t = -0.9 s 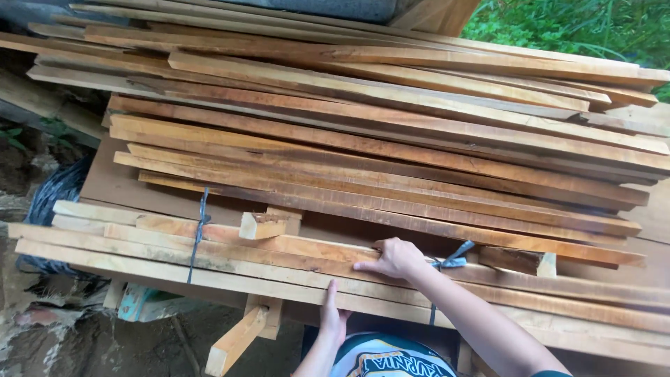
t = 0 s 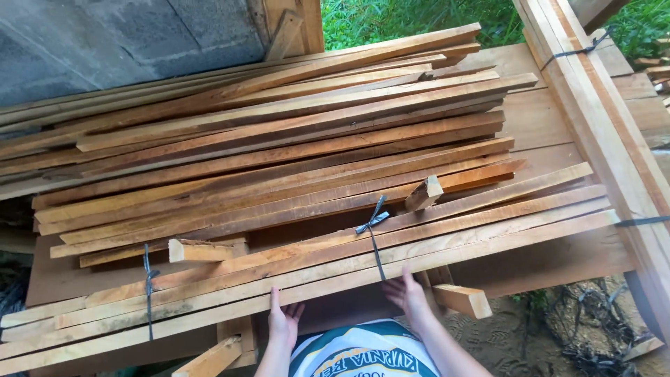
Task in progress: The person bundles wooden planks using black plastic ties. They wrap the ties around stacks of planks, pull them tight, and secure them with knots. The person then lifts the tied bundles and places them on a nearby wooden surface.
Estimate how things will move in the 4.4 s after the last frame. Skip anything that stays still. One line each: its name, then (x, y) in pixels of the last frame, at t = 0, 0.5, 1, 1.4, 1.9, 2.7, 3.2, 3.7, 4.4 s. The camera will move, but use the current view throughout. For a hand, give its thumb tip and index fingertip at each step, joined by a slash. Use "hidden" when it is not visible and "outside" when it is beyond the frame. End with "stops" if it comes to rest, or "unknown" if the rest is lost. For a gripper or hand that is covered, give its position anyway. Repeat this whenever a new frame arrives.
bundle of wooden planks tied with black ties: (264, 280) (263, 275) (260, 272) (258, 274) (258, 280) (257, 281) (258, 280) (254, 279) (272, 305)
left hand: (272, 290)/(284, 287) (268, 283)/(283, 282) (274, 289)/(284, 285) (273, 289)/(284, 286) (260, 283)/(276, 280) (255, 286)/(267, 280) (256, 287)/(266, 284) (254, 285)/(261, 281) (276, 304)/(272, 295)
right hand: (407, 268)/(395, 273) (397, 247)/(385, 251) (402, 249)/(386, 248) (397, 250)/(385, 251) (384, 256)/(379, 266) (302, 273)/(313, 241) (299, 265)/(307, 239) (296, 262)/(303, 232) (333, 303)/(345, 249)

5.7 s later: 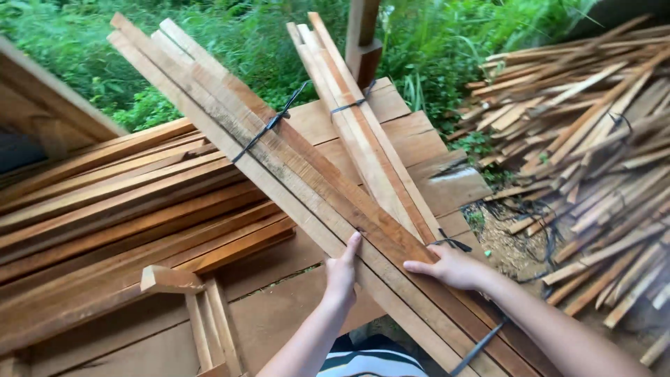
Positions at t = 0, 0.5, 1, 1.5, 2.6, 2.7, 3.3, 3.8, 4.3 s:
bundle of wooden planks tied with black ties: (351, 223) (388, 199) (394, 187) (385, 171) (372, 160) (373, 157) (378, 154) stops
left hand: (363, 228)/(341, 239) (393, 203)/(367, 217) (389, 192)/(379, 204) (384, 170)/(363, 185) (386, 211)/(380, 214) (387, 210)/(380, 213) (398, 228)/(401, 243) (402, 236)/(394, 243) (402, 241)/(402, 248)
right hand: (402, 272)/(415, 266) (424, 242)/(429, 251) (422, 221)/(419, 229) (408, 196)/(411, 213) (440, 228)/(435, 232) (439, 227)/(434, 232) (435, 230)/(433, 237) stops

